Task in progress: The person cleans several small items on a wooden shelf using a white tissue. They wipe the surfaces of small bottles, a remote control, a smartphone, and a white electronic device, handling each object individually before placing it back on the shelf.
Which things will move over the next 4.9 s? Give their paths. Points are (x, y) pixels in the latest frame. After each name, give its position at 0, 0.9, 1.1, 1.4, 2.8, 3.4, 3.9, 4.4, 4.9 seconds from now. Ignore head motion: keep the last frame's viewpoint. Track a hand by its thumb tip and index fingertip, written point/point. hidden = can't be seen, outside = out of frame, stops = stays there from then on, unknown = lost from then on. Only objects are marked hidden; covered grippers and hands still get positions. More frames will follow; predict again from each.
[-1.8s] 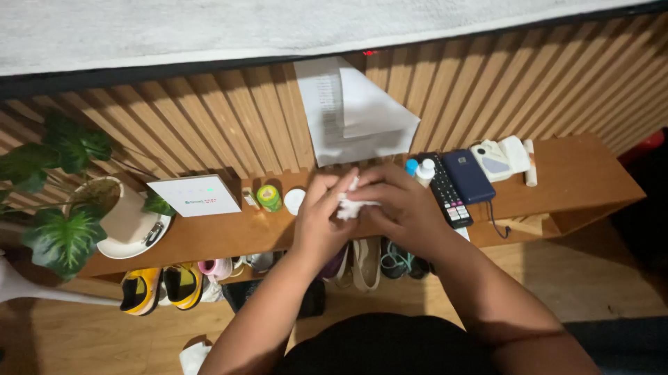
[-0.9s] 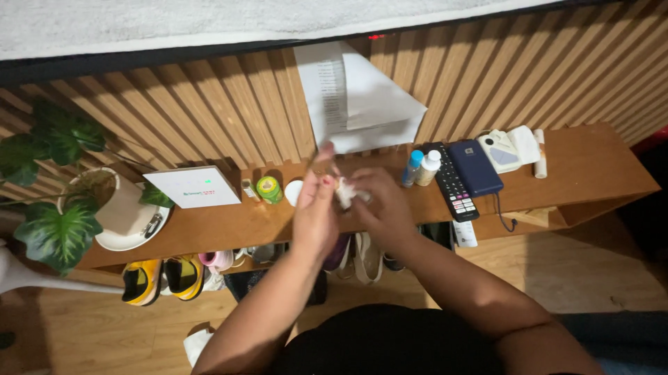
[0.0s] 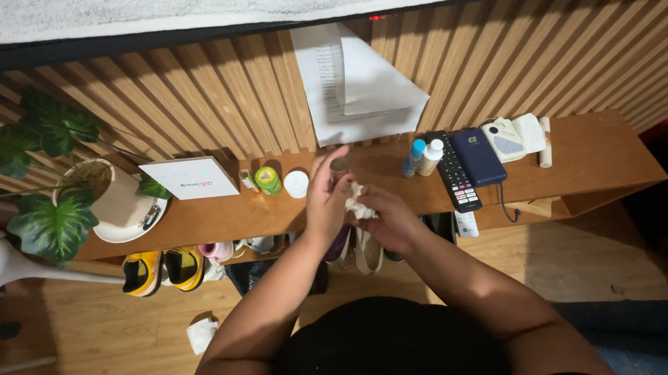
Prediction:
crumpled white tissue: (358, 203) (373, 194) (351, 198) (355, 189) (251, 154) (256, 176) (261, 179) (263, 181) (309, 170)
small amber bottle with tan cap: (339, 173) (309, 161) (327, 164) (342, 171) (229, 201) (240, 199) (243, 191) stops
left hand: (354, 177)/(348, 149) (322, 165)/(312, 140) (340, 175)/(331, 150) (351, 180)/(345, 157) (239, 199)/(219, 185) (248, 198)/(232, 188) (253, 199)/(234, 187) (256, 203)/(238, 187) (308, 204)/(306, 191)
right hand: (356, 196)/(355, 192) (377, 195)/(379, 185) (351, 203)/(353, 192) (357, 193)/(360, 182) (253, 185)/(239, 173) (255, 191)/(255, 175) (266, 196)/(260, 179) (265, 201)/(258, 178) (332, 187)/(322, 170)

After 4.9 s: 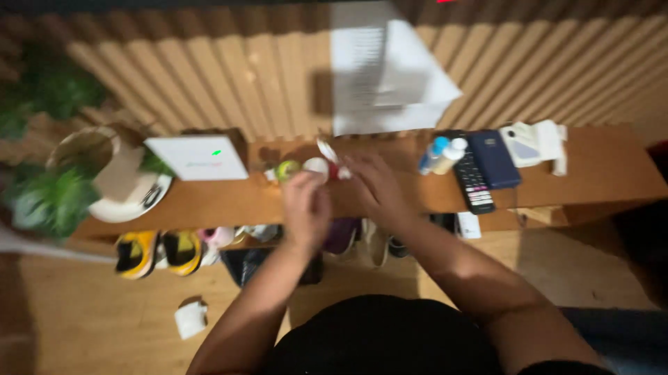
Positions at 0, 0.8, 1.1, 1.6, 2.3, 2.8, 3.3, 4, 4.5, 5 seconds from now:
crumpled white tissue: (331, 157) (433, 193) (442, 193) (418, 162) (398, 171) (388, 171) (395, 167) (418, 143) outside hidden
clear bottle with blue cap: (432, 155) (432, 155) (420, 170) (386, 156) (382, 160) (392, 152) (393, 153) (397, 146) (251, 89) hidden
left hand: (323, 193)/(324, 179) (429, 177)/(423, 139) (429, 179)/(419, 163) (386, 165)/(376, 151) (378, 161)/(371, 148) (386, 164)/(383, 141) (384, 178)/(382, 144) (418, 172)/(395, 144) (296, 121)/(234, 66) unknown
right hand: (352, 177)/(344, 158) (430, 198)/(435, 184) (438, 201)/(447, 183) (426, 167)/(421, 156) (389, 185)/(387, 208) (396, 182)/(389, 171) (401, 175)/(400, 171) (420, 155)/(419, 146) outside unknown

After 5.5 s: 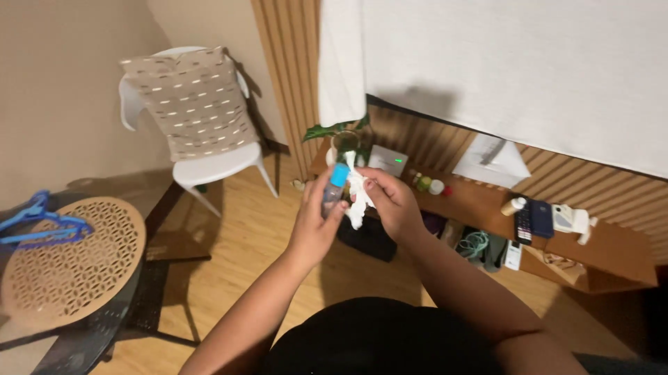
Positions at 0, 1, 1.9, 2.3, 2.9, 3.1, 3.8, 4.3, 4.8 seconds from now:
crumpled white tissue: (357, 195) (282, 188) (278, 174) (277, 200) (288, 191) (288, 207) (298, 159) (299, 178) (308, 191)
clear bottle with blue cap: (335, 189) (275, 170) (279, 170) (268, 184) (285, 182) (272, 183) (296, 178) (286, 170) (270, 182)
left hand: (345, 203)/(332, 165) (248, 180)/(265, 153) (283, 182)/(267, 154) (243, 175)/(258, 152) (278, 172)/(274, 151) (274, 168)/(262, 167) (300, 191)/(267, 150) (298, 186)/(264, 146) (253, 168)/(267, 176)
right hand: (367, 185)/(352, 173) (292, 188)/(285, 185) (286, 169)/(276, 164) (294, 202)/(283, 198) (302, 193)/(289, 192) (302, 204)/(293, 204) (301, 156)/(294, 154) (307, 179)/(295, 174) (305, 187)/(301, 181)

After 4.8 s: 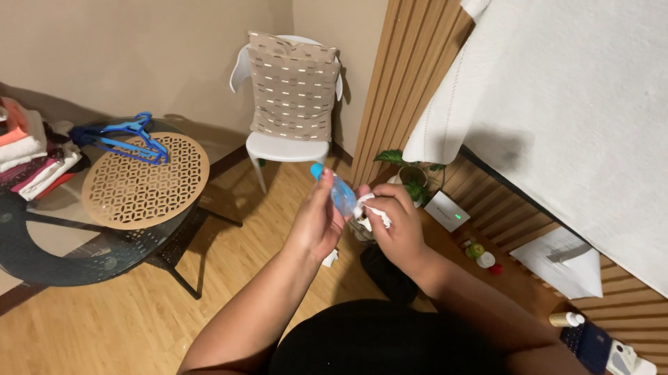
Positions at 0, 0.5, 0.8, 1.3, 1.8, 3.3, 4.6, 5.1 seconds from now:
crumpled white tissue: (369, 211) (373, 198) (361, 199) (384, 179) (370, 198) (366, 193) (345, 214) (341, 214)
clear bottle with blue cap: (335, 190) (341, 191) (348, 192) (371, 203) (359, 195) (351, 201) (322, 191) (322, 197)
left hand: (325, 171)/(334, 182) (329, 174)/(336, 167) (336, 181)/(351, 168) (362, 195)/(369, 171) (365, 190)/(354, 163) (369, 209)/(362, 183) (317, 171)/(318, 163) (307, 176)/(328, 171)
right hand: (368, 207)/(367, 200) (376, 199)/(372, 186) (368, 201)/(359, 187) (386, 179)/(380, 169) (369, 197)/(367, 192) (375, 196)/(363, 182) (357, 223)/(345, 213) (350, 227)/(340, 223)

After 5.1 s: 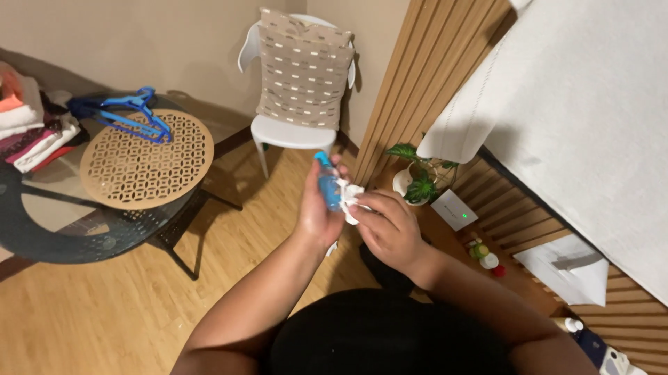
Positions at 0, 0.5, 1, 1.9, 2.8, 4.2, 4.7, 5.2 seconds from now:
crumpled white tissue: (350, 200) (354, 174) (367, 197) (462, 263) (524, 295) (539, 352) (517, 279) (497, 263)
clear bottle with blue cap: (329, 182) (343, 197) (347, 188) (434, 242) (510, 272) (510, 262) stops
cream bottle with white cap: (567, 325) (567, 325) (567, 325) (567, 325) (567, 325) (562, 320) (477, 253) (459, 270)
left hand: (315, 160)/(337, 157) (339, 172)/(351, 170) (336, 167)/(342, 155) (457, 220)/(467, 227) (537, 279)/(540, 267) (588, 330)/(589, 314) (496, 244)/(493, 239) (472, 248)/(475, 243)
right hand: (358, 214)/(349, 209) (368, 177)/(355, 167) (371, 202)/(363, 182) (458, 271)/(464, 252) (520, 298)/(529, 300) (528, 355)/(535, 356) (515, 281)/(520, 271) (499, 276)/(502, 260)

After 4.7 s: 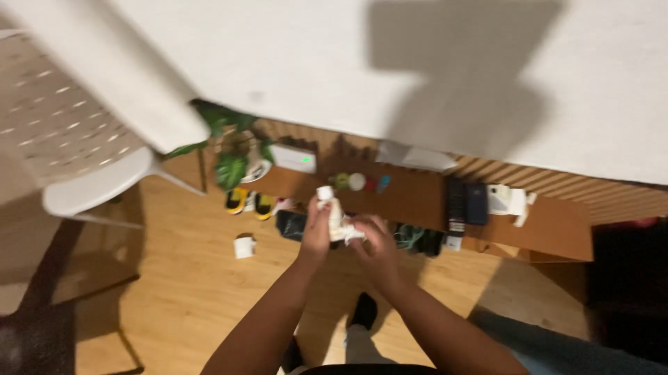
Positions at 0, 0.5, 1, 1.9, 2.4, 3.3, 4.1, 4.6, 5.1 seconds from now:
crumpled white tissue: (350, 232) (308, 243) (368, 244) (358, 251) (365, 251) (390, 228) (398, 222) stops
cream bottle with white cap: (331, 209) (315, 242) (370, 237) (360, 223) (365, 221) (394, 214) (391, 214) (392, 209) (393, 209)
left hand: (325, 202)/(325, 195) (294, 229)/(305, 214) (359, 245)/(367, 220) (351, 221)/(360, 209) (353, 221)/(367, 220) (394, 227)/(399, 210) (393, 226)/(394, 207) (392, 219)/(392, 200) (394, 216)/(398, 201)
right hand: (348, 236)/(349, 222) (318, 253)/(309, 238) (378, 250)/(368, 237) (365, 252)/(362, 248) (363, 262)/(363, 256) (395, 240)/(394, 229) (399, 224)/(400, 213) (402, 220)/(402, 210) (396, 224)/(399, 214)

